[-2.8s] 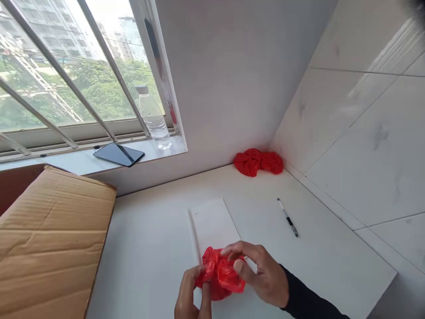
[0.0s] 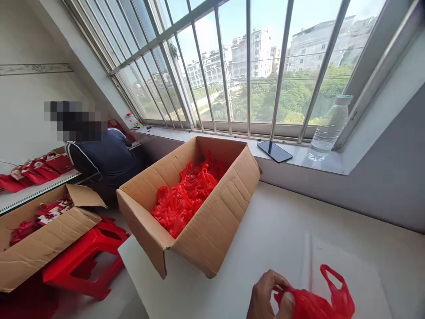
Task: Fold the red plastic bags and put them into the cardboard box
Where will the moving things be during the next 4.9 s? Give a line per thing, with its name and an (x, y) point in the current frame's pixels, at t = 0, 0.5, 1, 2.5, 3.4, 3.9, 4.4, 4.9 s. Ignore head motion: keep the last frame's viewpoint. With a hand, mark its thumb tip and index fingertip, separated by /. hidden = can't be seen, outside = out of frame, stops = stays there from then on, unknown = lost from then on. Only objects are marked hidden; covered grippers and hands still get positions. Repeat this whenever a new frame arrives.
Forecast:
red plastic bag: (319, 303) (293, 292) outside outside outside outside outside outside
left hand: (294, 296)/(295, 293) (295, 293)/(291, 288) (311, 310)/(310, 288) (307, 291)/(300, 282) outside/(300, 287) (324, 304)/(330, 317) (321, 305)/(329, 313) (321, 310)/outside

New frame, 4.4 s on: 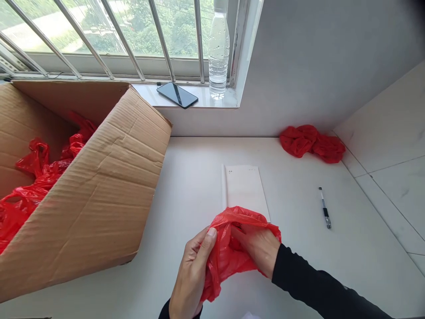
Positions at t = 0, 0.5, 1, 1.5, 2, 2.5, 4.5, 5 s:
red plastic bag: (232, 246) (234, 248) (233, 245) (236, 242) (238, 241) (242, 241) (230, 281) (255, 275)
left hand: (218, 230)/(228, 227) (218, 233)/(229, 237) (219, 233)/(230, 229) (230, 235)/(236, 231) (229, 231)/(236, 230) (232, 232)/(238, 232) (210, 259)/(217, 264) (240, 257)/(243, 260)
right hand: (238, 235)/(231, 239) (243, 238)/(238, 239) (243, 229)/(238, 232) (253, 226)/(249, 231) (258, 226)/(252, 229) (264, 228)/(255, 230) unknown

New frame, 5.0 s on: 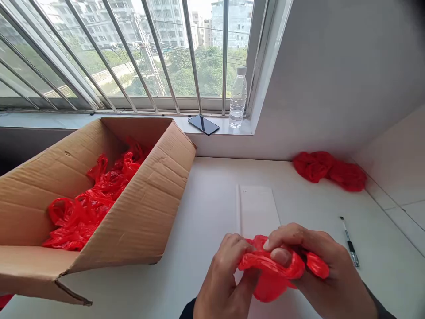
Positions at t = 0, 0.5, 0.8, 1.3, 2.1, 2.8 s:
red plastic bag: (271, 270) (255, 251) (268, 257) (260, 256) (255, 261) (249, 257)
left hand: (258, 260)/(261, 264) (235, 232)/(233, 224) (282, 270)/(268, 231) (265, 249)/(274, 267) (240, 248)/(253, 241) (216, 268)/(224, 244)
right hand: (272, 254)/(269, 259) (328, 262)/(277, 268) (286, 249)/(282, 269) (275, 242)/(265, 233) (254, 236)/(242, 230) (277, 230)/(277, 240)

